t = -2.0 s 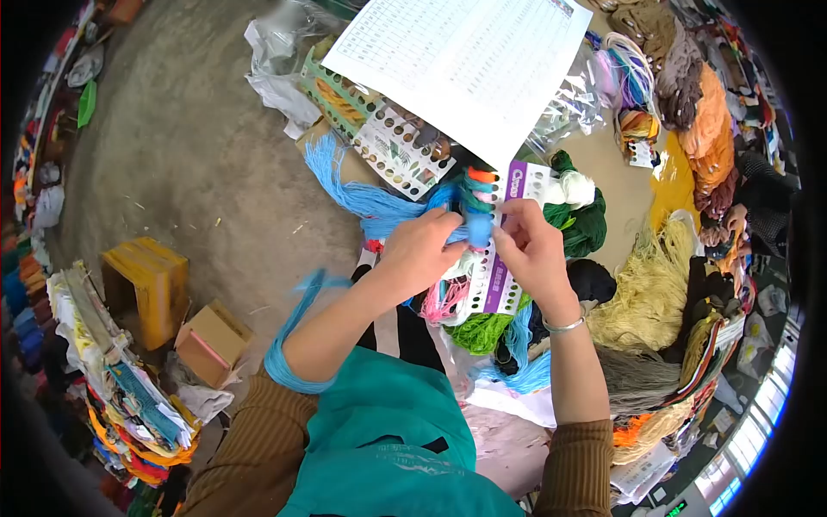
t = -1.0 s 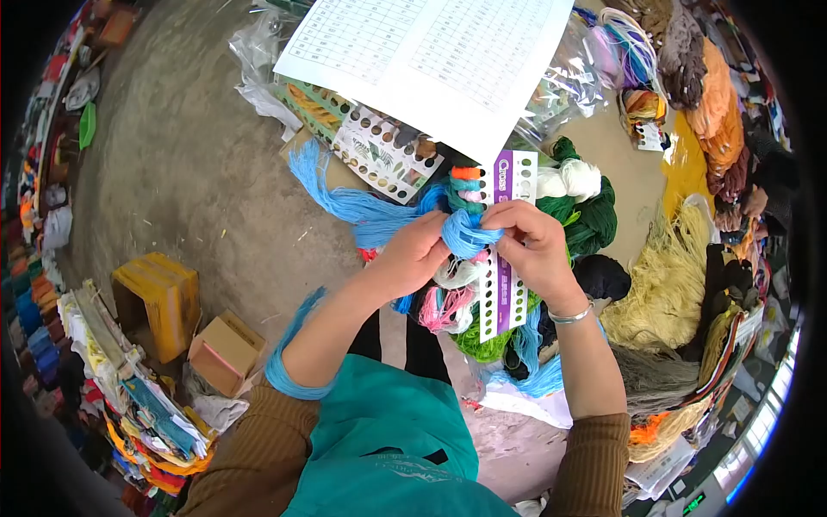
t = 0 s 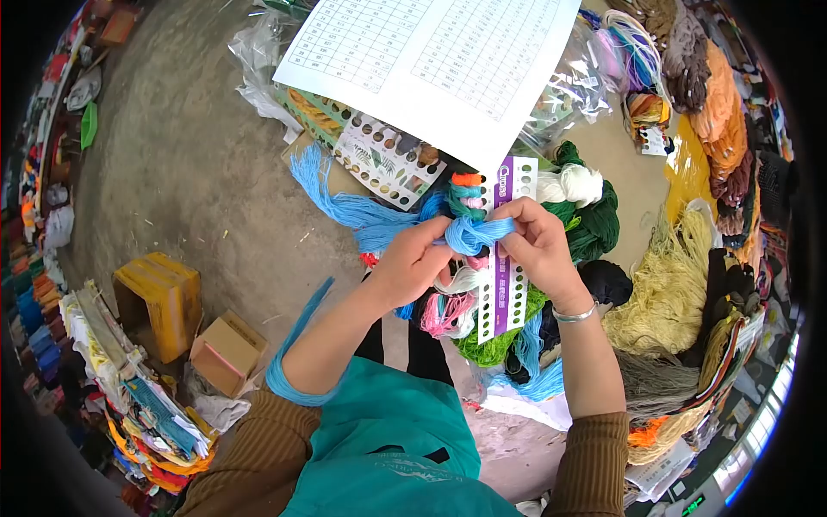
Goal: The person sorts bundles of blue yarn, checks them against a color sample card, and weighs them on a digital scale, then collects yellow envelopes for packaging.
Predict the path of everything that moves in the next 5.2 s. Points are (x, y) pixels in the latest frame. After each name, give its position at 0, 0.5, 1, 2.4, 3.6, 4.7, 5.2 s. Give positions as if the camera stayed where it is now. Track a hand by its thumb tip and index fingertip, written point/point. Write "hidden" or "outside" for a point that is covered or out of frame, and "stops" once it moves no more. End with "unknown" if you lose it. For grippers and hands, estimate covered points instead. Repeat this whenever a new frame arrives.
white and purple thread sample card: (503, 261) (505, 259) (501, 265) (503, 222) (490, 247) (497, 258) (508, 278)
long blue yarn bundle: (279, 380) (287, 376) (286, 374) (277, 371) (263, 381) (268, 380) (257, 381)
left hand: (451, 245)/(460, 252) (457, 250)/(475, 247) (465, 249)/(473, 239) (460, 243)/(463, 234) (445, 260)/(440, 254) (452, 254)/(453, 237) (464, 255)/(473, 239)
right hand: (505, 238)/(496, 222) (513, 234)/(508, 225) (502, 243)/(504, 223) (498, 244)/(500, 227) (470, 254)/(472, 229) (502, 265)/(514, 248) (523, 263)/(516, 260)

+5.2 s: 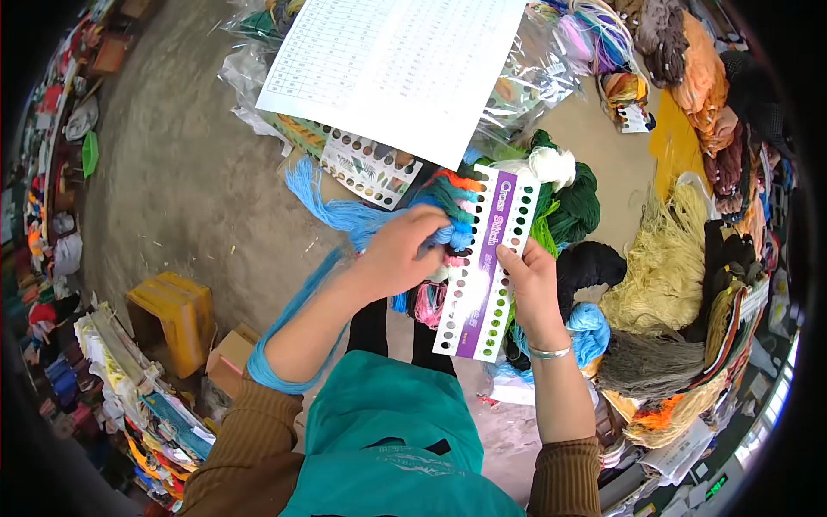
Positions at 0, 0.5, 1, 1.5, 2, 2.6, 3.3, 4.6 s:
white and purple thread sample card: (486, 262) (488, 263) (491, 262) (492, 248) (493, 246) (500, 268) (522, 309) (527, 286)
blue yarn bundle with frayed end: (362, 222) (364, 223) (358, 218) (358, 219) (358, 218) (345, 228) (369, 289) (382, 265)
long blue yarn bundle: (261, 368) (259, 369) (258, 367) (253, 367) (266, 371) (240, 381) (243, 417) (253, 423)
left hand: (441, 244)/(447, 229) (441, 249)/(446, 242) (436, 244)/(442, 237) (442, 251)/(441, 252) (439, 231)/(431, 231) (439, 263)/(440, 253) (496, 309)/(471, 284) (479, 288)/(477, 276)
right hand: (500, 248)/(494, 246) (503, 250)/(498, 249) (506, 252)/(500, 248) (505, 251)/(502, 249) (509, 239)/(502, 229) (511, 254)/(505, 251) (538, 292)/(533, 280) (533, 263)/(523, 253)

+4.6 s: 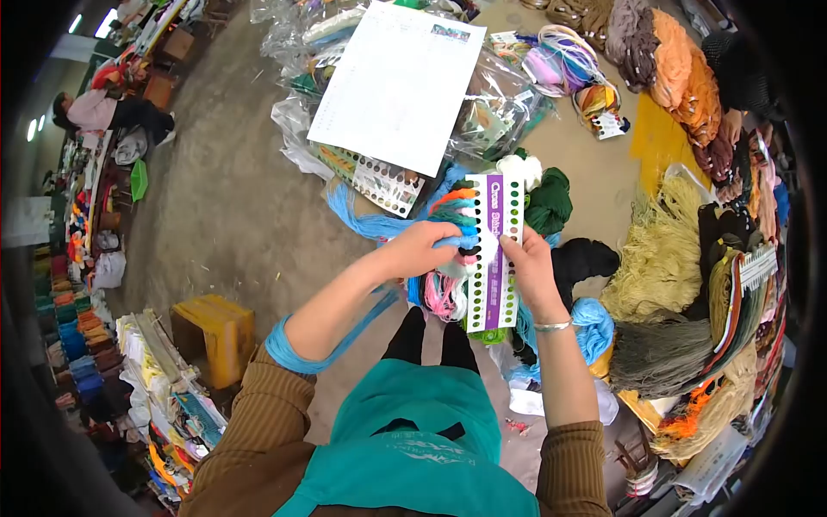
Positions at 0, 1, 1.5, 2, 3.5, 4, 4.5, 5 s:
white and purple thread sample card: (495, 252) (492, 209) (453, 268) (419, 270) (500, 201) stops
blue yarn bundle with frayed end: (382, 227) (379, 226) (377, 224) (366, 226) (399, 238) stops
long blue yarn bundle: (282, 352) (295, 323) (292, 365) (305, 398) (286, 471) (227, 471) (188, 458) (207, 404)
thin blue yarn bundle: hidden hidden (552, 250) (546, 243) (548, 361) (469, 409) (354, 414) (230, 440)
left hand: (457, 254)/(458, 249) (461, 232)/(459, 234) (416, 258)/(425, 262) (396, 246)/(411, 238) (541, 387)/(534, 386) (435, 449)/(414, 450) (251, 407)/(251, 411) (179, 309)/(203, 289)
right hand: (502, 238)/(496, 233) (476, 231)/(478, 224) (536, 298)/(524, 295) (534, 260)/(534, 264) (566, 386)/(560, 386) (472, 448)/(466, 438) (444, 485)/(437, 493) (219, 465)/(208, 433)

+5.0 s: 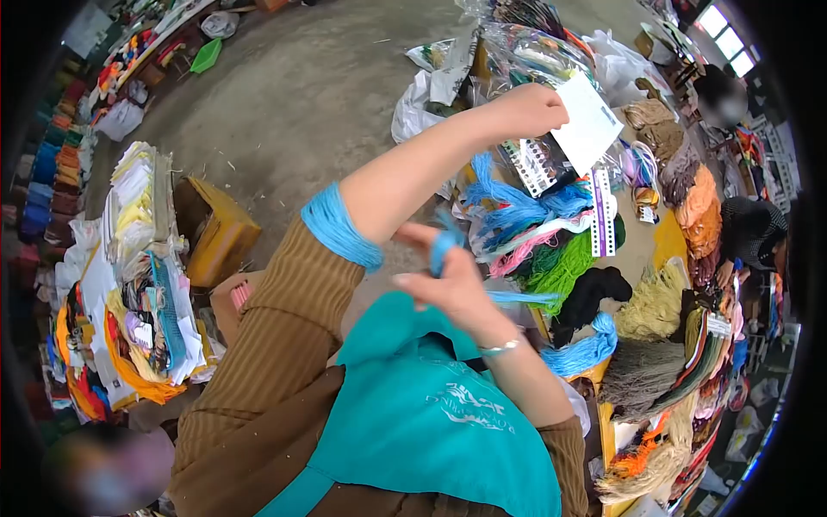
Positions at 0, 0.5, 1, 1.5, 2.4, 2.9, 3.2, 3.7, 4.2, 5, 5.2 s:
long blue yarn bundle: (339, 229) (485, 220) (465, 241) (491, 212) (528, 216) (547, 219) (537, 214) (523, 206) (530, 210) (528, 254) (483, 228)
thin blue yarn bundle: (446, 249) (552, 238) (575, 196) (530, 233) (551, 274) (573, 240) (566, 231) (558, 225) (564, 236) (589, 245) (609, 272)
left hand: (567, 118)/(562, 124) (472, 256)/(512, 210) (473, 187)/(512, 210) (508, 211)/(549, 211) (555, 242)/(559, 261) (577, 251)/(595, 257) (563, 246)/(585, 243) (554, 238)/(572, 233) (567, 246)/(574, 246) (536, 194)/(542, 209) (438, 131)/(440, 140)
right hand: (401, 278)/(400, 235) (514, 245)/(512, 246) (575, 207)/(565, 221) (510, 287)/(512, 285) (577, 295)/(577, 287) (583, 270)/(589, 248) (567, 257)/(561, 249) (562, 250)/(559, 242) (567, 256)/(565, 246) (616, 267)/(608, 271) (665, 313)/(660, 316)

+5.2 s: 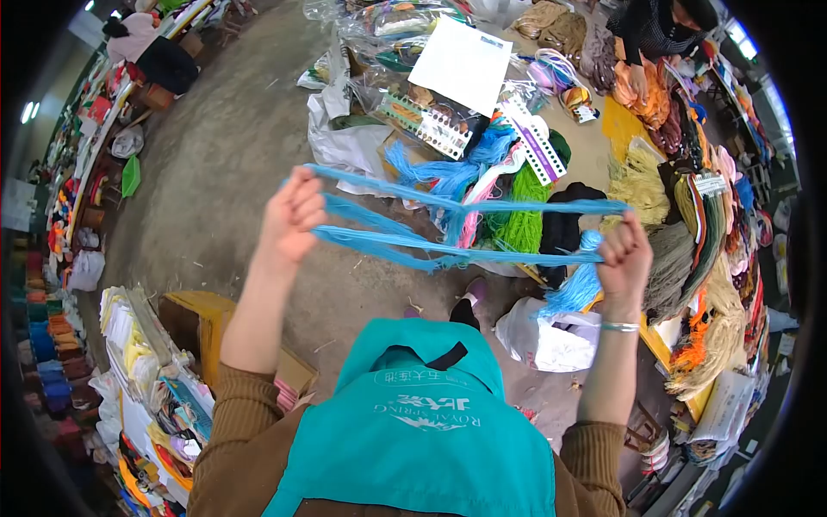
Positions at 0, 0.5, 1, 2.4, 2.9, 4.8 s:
long blue yarn bundle: (375, 239) (318, 252) (230, 227) (459, 159) (383, 165) outside
thin blue yarn bundle: (543, 207) (596, 257) (704, 236) (503, 154) (418, 119) outside
left hand: (298, 170)/(301, 179) (182, 195)/(188, 200) (186, 180)/(204, 165) (520, 165)/(499, 159) (455, 143)/(425, 102) outside
right hand: (634, 214)/(629, 221) (722, 267)/(721, 268) (756, 223)/(750, 237) (508, 179)/(507, 181) (454, 150)/(458, 152) unknown

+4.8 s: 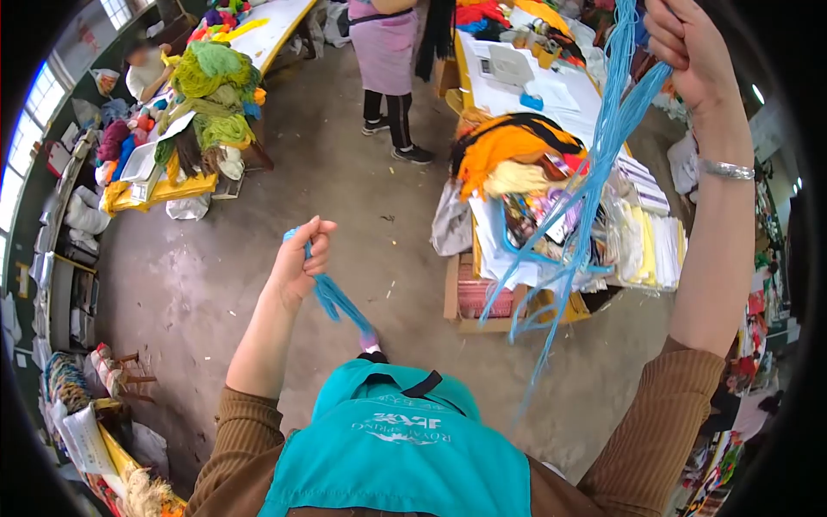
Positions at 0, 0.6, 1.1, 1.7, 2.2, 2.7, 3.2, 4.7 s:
long blue yarn bundle: (326, 287) (287, 156) (335, 77) (360, 17) (351, 34) (331, 28) (333, 34) outside
thin blue yarn bundle: (618, 110) outside outside outside outside (408, 1) (412, 4) outside
left hand: (307, 214)/(325, 223) (295, 120)/(309, 127) (339, 51)/(350, 56) (378, 15)/(387, 7) (360, 18)/(365, 22) (340, 10)/(341, 16) (340, 16)/(341, 22) outside
right hand: outside outside outside outside outside (453, 0)/(451, 6) (454, 2)/(449, 6) (444, 16)/(440, 15)

